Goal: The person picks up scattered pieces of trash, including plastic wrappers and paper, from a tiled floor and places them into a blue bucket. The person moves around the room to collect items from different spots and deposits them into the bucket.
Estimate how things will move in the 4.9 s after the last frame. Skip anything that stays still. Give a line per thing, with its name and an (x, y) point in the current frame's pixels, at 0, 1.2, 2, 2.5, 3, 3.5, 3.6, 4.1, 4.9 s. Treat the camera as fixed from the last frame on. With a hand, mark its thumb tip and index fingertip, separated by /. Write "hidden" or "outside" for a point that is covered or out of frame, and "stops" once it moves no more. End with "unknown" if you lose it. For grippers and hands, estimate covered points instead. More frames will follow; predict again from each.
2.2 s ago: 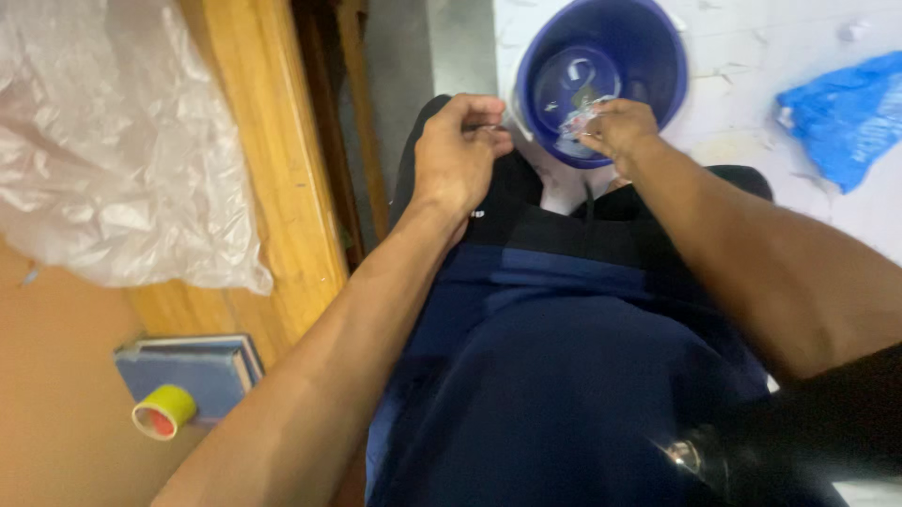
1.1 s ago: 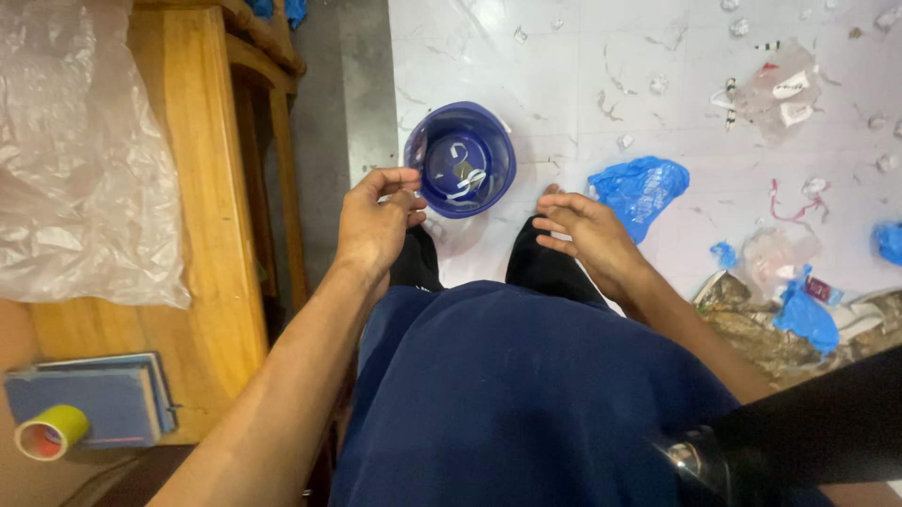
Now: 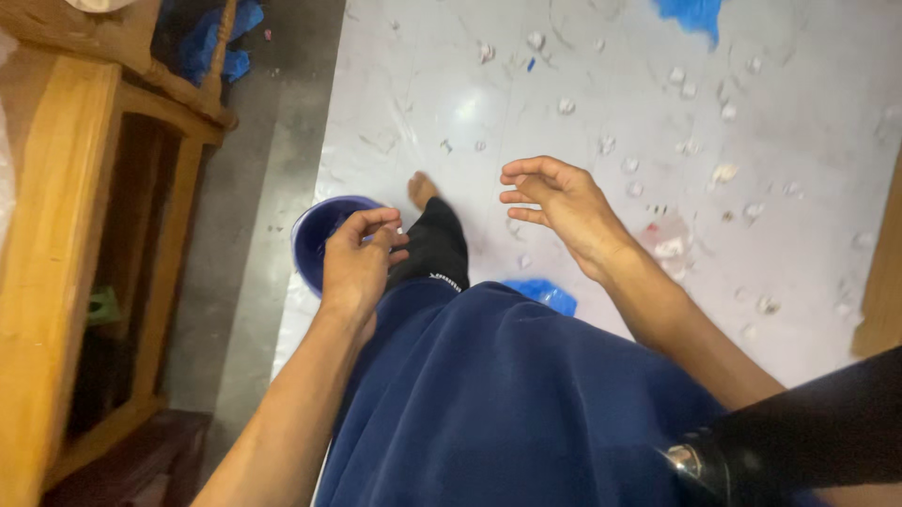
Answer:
small red and blue candy wrapper: (268, 34) (268, 34) (268, 34) (268, 34) (273, 22) (282, 2) outside (303, 4) (309, 211)
left hand: (390, 227)/(400, 216) outside outside (281, 36)/(275, 34) (296, 37)/(289, 35) outside/(273, 1) outside outside (316, 221)/(302, 219)
right hand: (523, 180)/(507, 175) outside outside (289, 45)/(264, 44) (286, 44)/(279, 38) outside outside outside (294, 221)/(294, 221)

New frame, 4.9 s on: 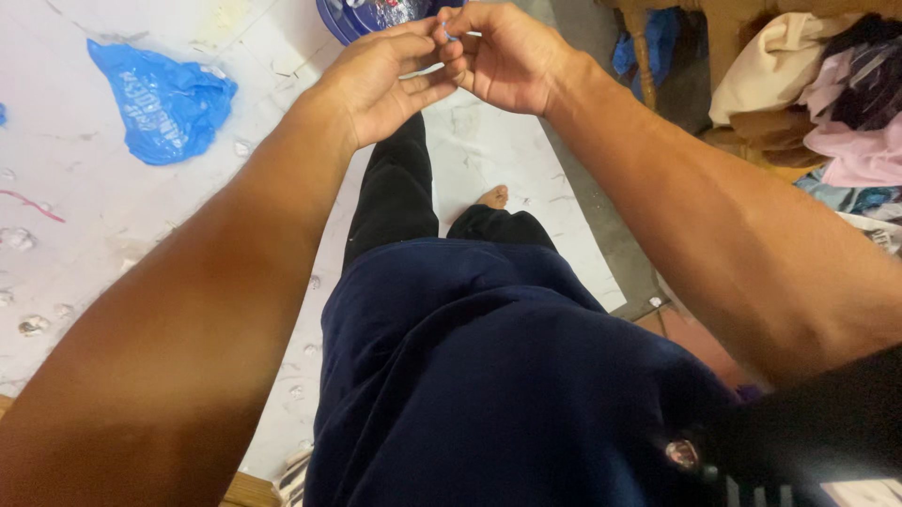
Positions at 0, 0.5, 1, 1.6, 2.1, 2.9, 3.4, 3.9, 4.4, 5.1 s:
small blue plastic scrap: (624, 44) (624, 44) (624, 44) (624, 44) (624, 44) (624, 44) (624, 44) (624, 44) (624, 44) (615, 78)
right hand: (447, 23)/(447, 23) (496, 20)/(485, 22) (558, 121)/(548, 120) (635, 296)/(622, 286) (700, 412)/(690, 398) (815, 371)/(804, 360) (797, 354)/(782, 346) (772, 319)/(758, 309) (671, 203)/(664, 196) (612, 101)/(617, 106)

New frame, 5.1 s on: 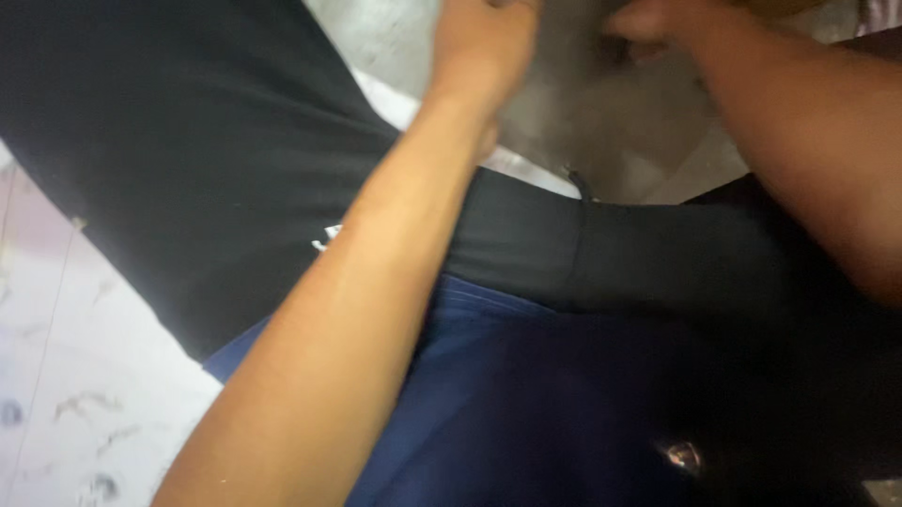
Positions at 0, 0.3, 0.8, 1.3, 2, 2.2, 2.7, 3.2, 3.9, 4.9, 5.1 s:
small blue plastic scrap: outside (602, 20) (571, 159) outside outside outside outside outside outside outside outside
left hand: outside/(515, 5) (554, 9)/(544, 16) (578, 15)/(557, 12) outside outside outside outside outside outside outside outside
right hand: (607, 27)/(631, 36) (577, 73)/(617, 5) (565, 116)/(570, 69) (661, 21)/outside outside outside outside outside outside outside outside

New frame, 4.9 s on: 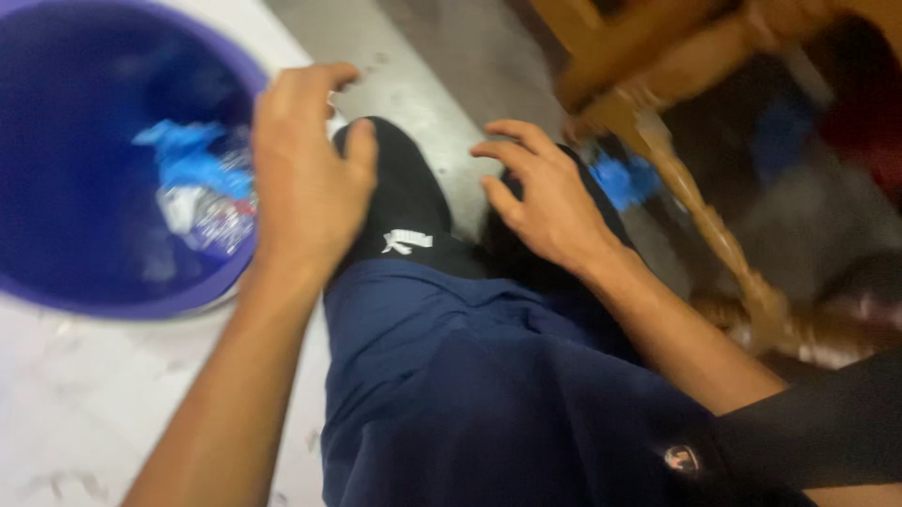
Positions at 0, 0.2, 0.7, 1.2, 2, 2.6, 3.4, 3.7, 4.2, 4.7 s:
crumpled blue plastic piece: (620, 177) (620, 177) (620, 177) (590, 133) (442, 164) (438, 113) (250, 155) (202, 165) stops
left hand: (361, 132)/(348, 82) (534, 145)/(546, 102) (605, 146)/(612, 117) (588, 171)/(592, 83) (436, 168)/(429, 108) (423, 226)/(421, 139) (261, 190)/(220, 156) (536, 194)/(537, 158) (583, 196)/(584, 167) (587, 211)/(586, 157)
right hand: (490, 188)/(481, 155) (596, 201)/(600, 182) (619, 201)/(617, 190) (605, 179)/(610, 161) (476, 179)/(474, 154) (434, 138)/(420, 119) (586, 194)/(574, 183) (700, 172)/(691, 164) (696, 184)/(695, 178) (684, 153)/(700, 137)

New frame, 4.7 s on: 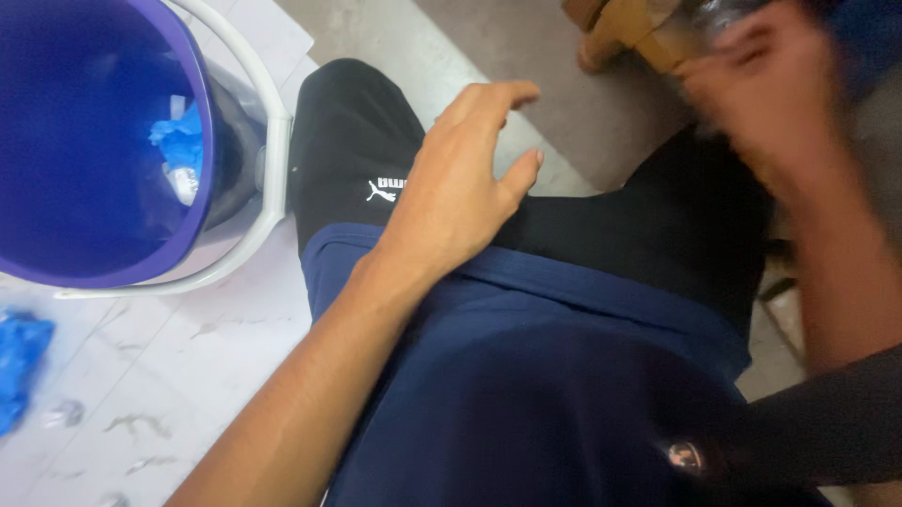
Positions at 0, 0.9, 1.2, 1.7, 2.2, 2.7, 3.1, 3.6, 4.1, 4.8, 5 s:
clear plastic bag: (722, 17) (395, 184) (366, 202) (324, 156) (177, 183) (152, 171) (137, 163) (114, 152) (114, 152) hidden hidden
torn blue plastic bag piece: (861, 37) (861, 37) (861, 37) (861, 37) (861, 37) (861, 37) (861, 37) (813, 67) (770, 93) (513, 224) (512, 221)
left hand: (537, 159)/(530, 90) (350, 169)/(317, 71) (314, 157)/(320, 133) (314, 169)/(297, 117) (188, 204)/(124, 115) (158, 173)/(123, 173) (153, 139)/(106, 125) (456, 138)/(457, 113) (524, 144)/(526, 108) (504, 392)/(498, 257) (476, 382)/(450, 292)
right hand: (705, 71)/(727, 47) (487, 59)/outside (415, 110)/(395, 65) (325, 163)/(309, 124) (200, 172)/(159, 151) (331, 171)/(317, 163) (616, 75)/(595, 71) unknown

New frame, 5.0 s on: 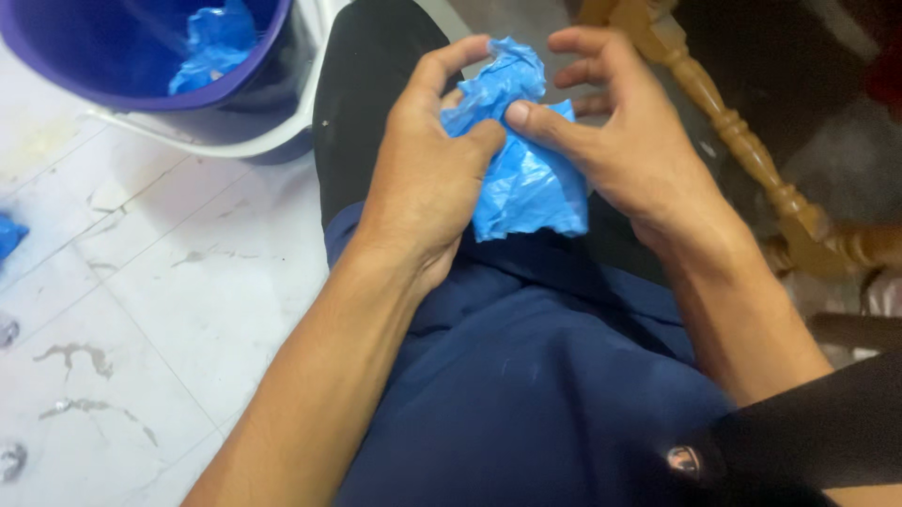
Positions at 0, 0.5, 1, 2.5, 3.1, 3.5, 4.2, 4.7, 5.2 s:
torn blue plastic bag piece: (521, 148) (489, 150) (435, 131) hidden hidden hidden hidden hidden hidden
left hand: (506, 122)/(493, 48) (468, 136)/(461, 102) (430, 127)/(422, 99) unknown
right hand: (520, 116)/(543, 55) (508, 105)/(489, 81) (464, 126)/(452, 96) (421, 156)/(396, 152) unknown

